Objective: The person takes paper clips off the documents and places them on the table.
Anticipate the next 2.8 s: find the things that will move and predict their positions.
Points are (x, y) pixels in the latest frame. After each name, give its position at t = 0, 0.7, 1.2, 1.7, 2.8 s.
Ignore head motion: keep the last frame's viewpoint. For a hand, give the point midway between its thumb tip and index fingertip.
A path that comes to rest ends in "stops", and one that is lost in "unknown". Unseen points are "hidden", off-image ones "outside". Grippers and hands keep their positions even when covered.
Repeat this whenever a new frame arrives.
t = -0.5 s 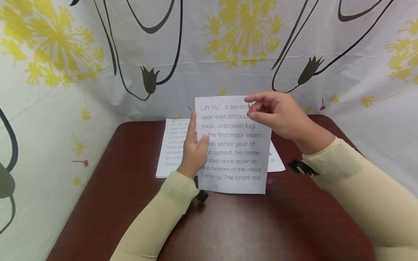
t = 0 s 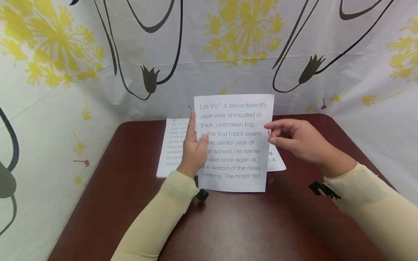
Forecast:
red paper clip: (270, 133) (282, 172) (274, 176) hidden hidden
right hand: (271, 134) (284, 174) (280, 179) (278, 164) (272, 156)

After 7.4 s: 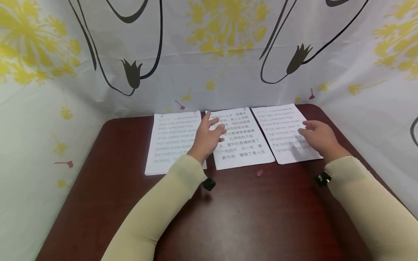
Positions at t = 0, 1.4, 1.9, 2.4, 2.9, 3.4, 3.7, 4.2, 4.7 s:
left hand: (220, 117) (210, 127) (210, 128) (214, 130) stops
right hand: (306, 125) (268, 117) (265, 121) (262, 126) stops

